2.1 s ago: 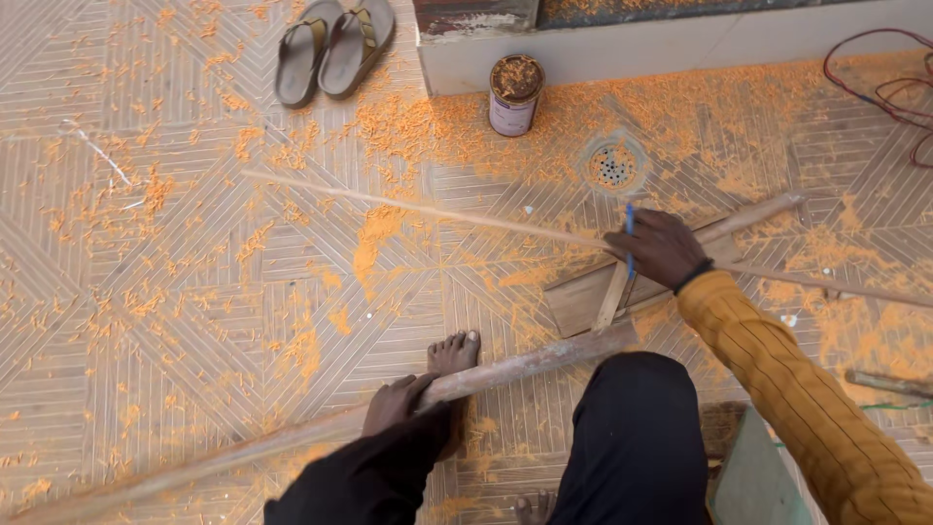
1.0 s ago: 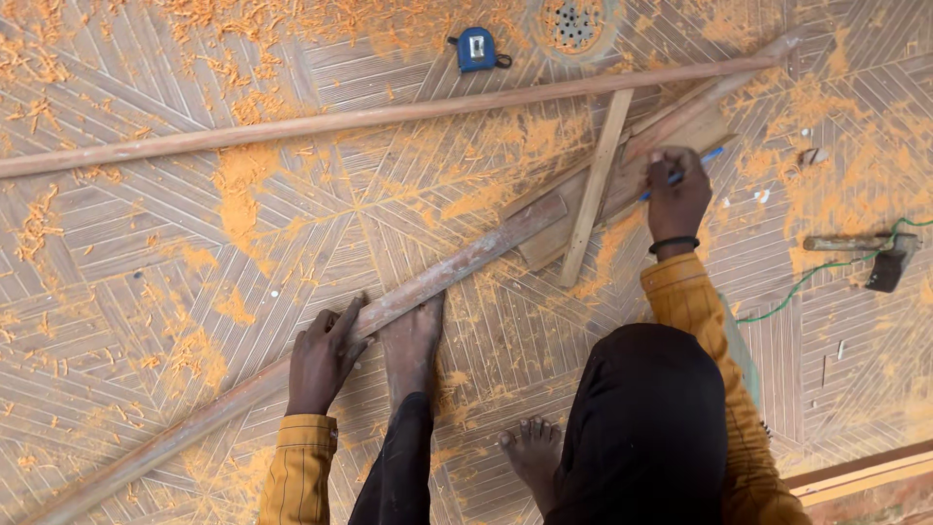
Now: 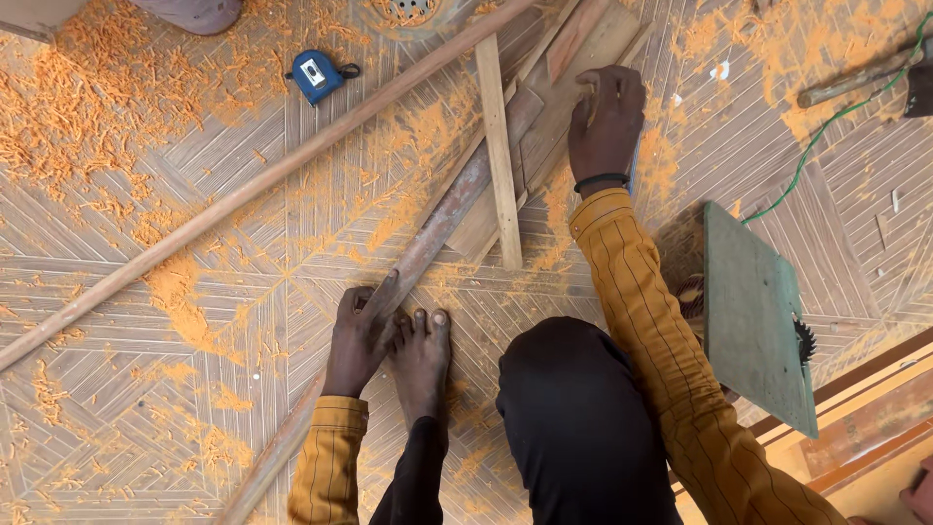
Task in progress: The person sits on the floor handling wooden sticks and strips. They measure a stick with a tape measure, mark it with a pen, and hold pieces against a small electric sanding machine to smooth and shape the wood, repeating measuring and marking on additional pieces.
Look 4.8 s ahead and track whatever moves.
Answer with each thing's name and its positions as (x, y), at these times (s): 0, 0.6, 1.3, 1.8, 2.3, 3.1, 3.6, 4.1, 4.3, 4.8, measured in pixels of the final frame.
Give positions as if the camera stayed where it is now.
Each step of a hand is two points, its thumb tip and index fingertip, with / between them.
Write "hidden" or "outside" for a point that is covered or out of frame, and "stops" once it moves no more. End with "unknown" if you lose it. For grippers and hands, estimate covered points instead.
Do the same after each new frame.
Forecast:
long weathered wooden molding: (382, 309) (388, 288) (390, 278) (382, 285) (364, 312) (368, 320) (371, 324) (361, 335) stops
electric circular saw with green base plate: (751, 318) (751, 318) (739, 321) (750, 319) (761, 248) (596, 211) (588, 198) (577, 178) (572, 168) (575, 131)
left hand: (394, 328)/(390, 273) (424, 273)/(418, 248) (464, 206)/(464, 178) (429, 236)/(400, 218) (404, 258)/(394, 252) (470, 208)/(471, 171) (466, 208)/(474, 166) (462, 206)/(475, 164) (471, 205)/(475, 165) (470, 209)/(478, 166)
right hand: (581, 98)/(580, 74) (568, 282)/(558, 278) (718, 350)/(709, 328) (750, 360)/(733, 357) (840, 312)/(889, 277) (605, 275)/(631, 225) (612, 238)/(614, 226) (612, 208)/(612, 205) (612, 194)/(611, 190) (612, 150)/(614, 144)

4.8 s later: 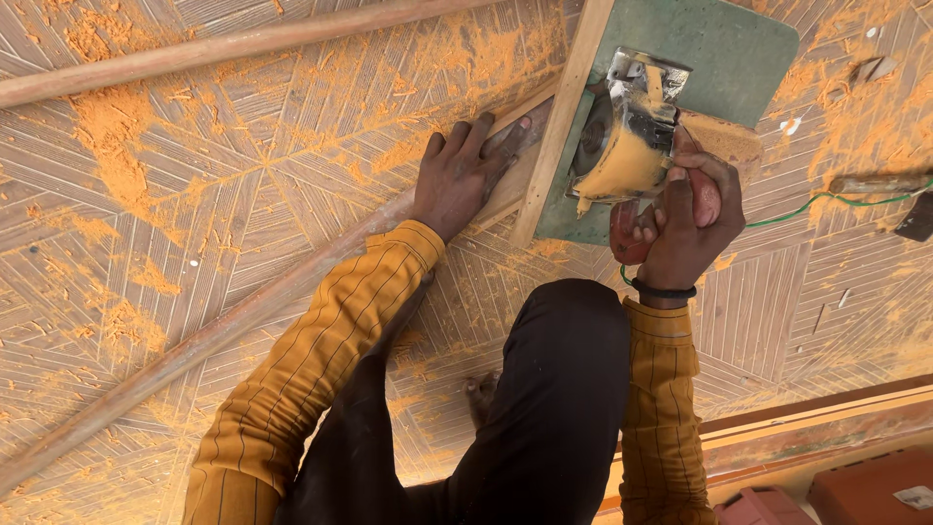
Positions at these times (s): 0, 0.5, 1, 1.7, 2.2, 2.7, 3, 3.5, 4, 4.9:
long weathered wooden molding: (332, 257) (342, 248) (341, 248) (346, 244) (345, 245) (348, 245) (340, 243) (301, 278) (301, 278) (368, 279)
long smooth wooden strip: (241, 45) (241, 45) (241, 45) (241, 45) (241, 45) (241, 45) (241, 45) (457, 154) outside (252, 70)
electric circular saw with green base plate: (649, 134) (671, 121) (676, 104) (686, 92) (682, 86) (683, 77) (682, 73) (814, 377) (793, 394) (715, 395)
left hand: (493, 164)/(522, 123) (489, 167)/(522, 122) (489, 168)/(518, 127) (487, 171)/(520, 122) (487, 171)/(520, 124) (488, 169)/(516, 127) (502, 153)/(522, 114) (506, 145)/(503, 102) (459, 19)/outside (352, 276)/(348, 228)
right hand: (676, 172)/(682, 167) (681, 158)/(686, 155) (687, 145)/(691, 143) (693, 126)/(698, 125) (699, 117)/(706, 111) (712, 94)/(717, 84) (748, 40)/(759, 22) (851, 340)/(849, 345) (741, 411)/(723, 419) (661, 386)/(671, 383)

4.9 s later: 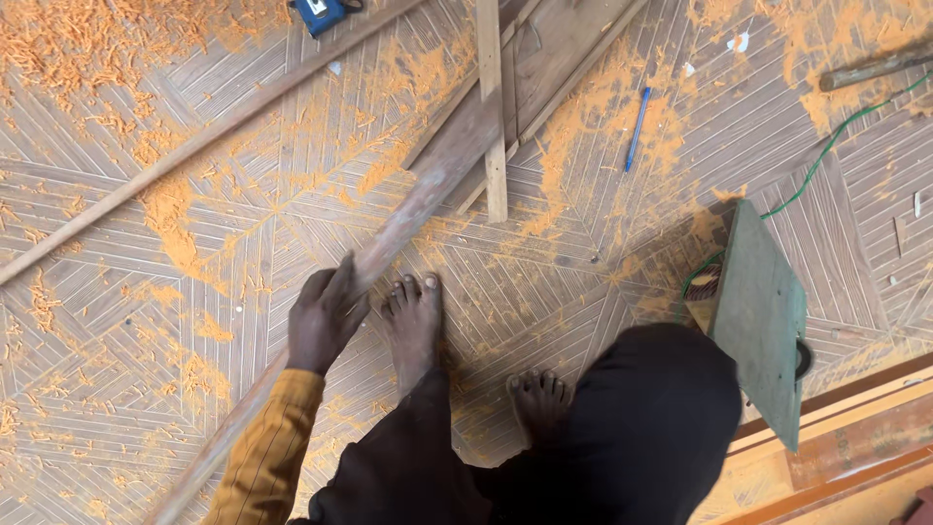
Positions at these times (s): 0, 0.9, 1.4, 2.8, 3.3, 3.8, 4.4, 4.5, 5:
long weathered wooden molding: (357, 277) (309, 345) stops
blue pen: (637, 130) (637, 130) (637, 130) (637, 130) (637, 130) (637, 130) (637, 130) (631, 125) (645, 96)
blue tape measure: (319, 13) outside (433, 167) (246, 367) (249, 403) (237, 409) (241, 423) (244, 421) (245, 416)
left hand: (367, 297)/(351, 252) (347, 23)/outside (463, 178)/(455, 152) (264, 359)/(258, 354) (268, 391)/(265, 395) (263, 393)/(256, 391) (265, 397)/(251, 414) stops
right hand: (737, 362)/(745, 355) (601, 351)/(592, 344) (563, 338)/(551, 333) outside outside unknown

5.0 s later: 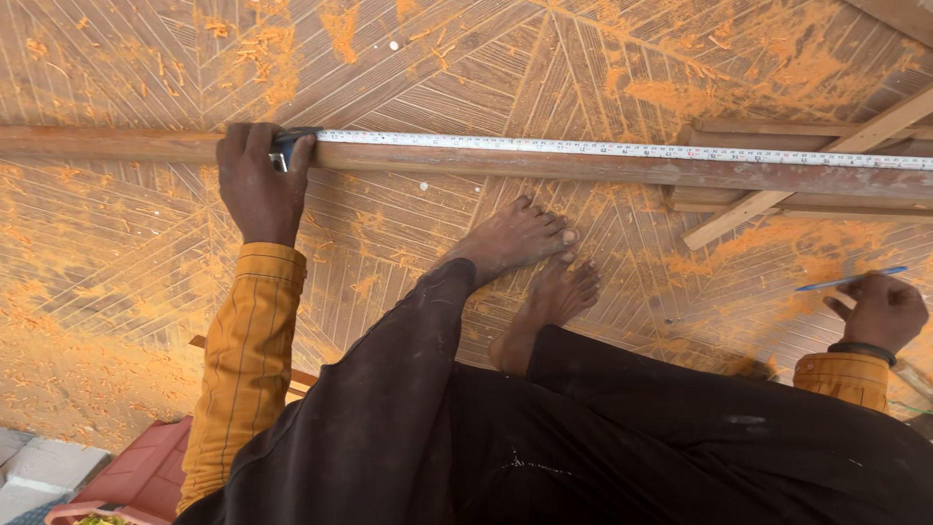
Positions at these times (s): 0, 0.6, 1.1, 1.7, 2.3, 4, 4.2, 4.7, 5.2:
long weathered wooden molding: (459, 159) (459, 159) (459, 159) (459, 159) (459, 159) (459, 159) (523, 164) stops
blue pen: (851, 279) (718, 121) (641, 134) (631, 160) (627, 164) (615, 215) (611, 205) (611, 203) (618, 195)
blue tape measure: (286, 150) (281, 147) (282, 152) (283, 152) (285, 152) hidden (459, 72) stops
left hand: (309, 143)/(280, 141) (300, 159)/(280, 155) (548, 254)/(566, 243) (541, 258)/(572, 243) (543, 260)/(573, 245) unknown
right hand: (874, 267)/(869, 262) (740, 157)/(731, 147) (655, 128)/(653, 116) (593, 155)/(594, 155) (586, 153)/(591, 156) (583, 194)/(591, 182) (579, 183)/(587, 172) stops

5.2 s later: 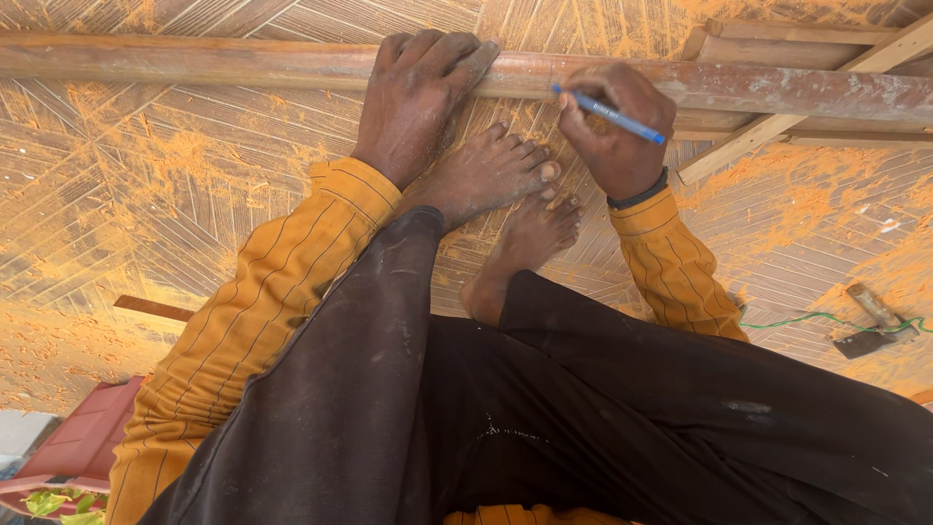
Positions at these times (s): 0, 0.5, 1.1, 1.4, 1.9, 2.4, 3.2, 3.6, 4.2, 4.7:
long weathered wooden molding: (496, 74) (505, 74) (515, 76) (532, 74) (541, 47) (519, 44) (538, 60) (559, 58) (556, 41) (552, 38)
blue pen: (609, 115) (623, 64) (714, 99) (709, 175) (711, 251) (699, 256) (738, 122) (745, 102) (722, 108) (722, 110)
left hand: (464, 91)/(492, 39) (467, 94)/(494, 42) (464, 104)/(461, 42) (482, 95)/(459, 61) (536, 65)/(524, 28) (558, 73)/(539, 47) (541, 56)/(568, 31) (590, 38)/(513, 83) (525, 170)/(540, 146) (514, 169)/(529, 150)
right hand: (564, 95)/(571, 87) (571, 57)/(573, 53) (654, 78)/(654, 76) (650, 149)/(650, 139) (654, 205)/(654, 194) (661, 219)/(652, 199) (660, 92)/(671, 81) (664, 83)/(675, 74) (661, 70)/(674, 60) (663, 65)/(677, 50)

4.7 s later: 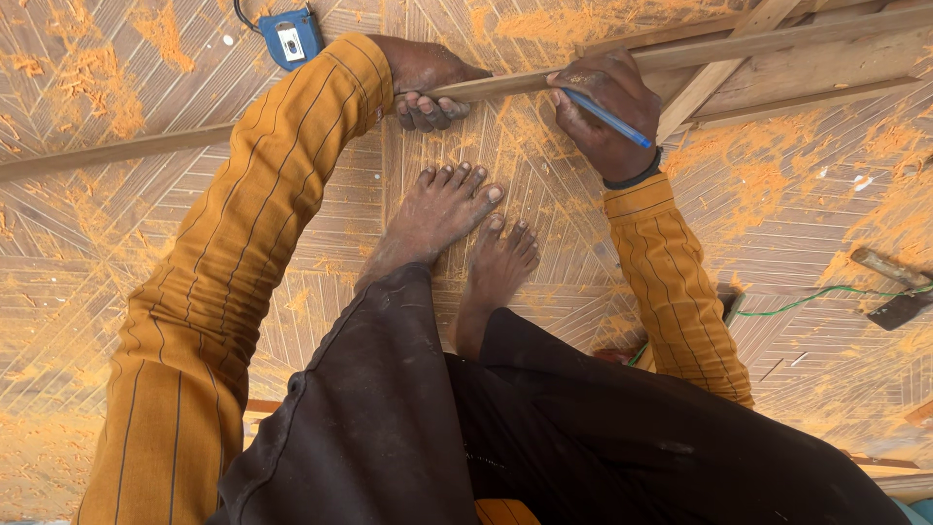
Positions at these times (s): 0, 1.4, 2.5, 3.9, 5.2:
long weathered wooden molding: (481, 89) (296, 136) (391, 111) (529, 61) (414, 83)
blue pen: (602, 115) (674, 211) (660, 229) (659, 217) (659, 217)
electric circular saw with green base plate: (727, 306) (727, 306) (727, 306) (726, 398) (806, 342)
left hand: (475, 208)/(487, 189) (439, 208)/(449, 187) (432, 134)/(463, 82) (552, 105)/(603, 54) (571, 78)/(627, 34)
right hand: (554, 89)/(558, 75) (625, 203)/(609, 214) (609, 221)/(614, 230) (461, 238)/(464, 216) (491, 225)/(498, 216)

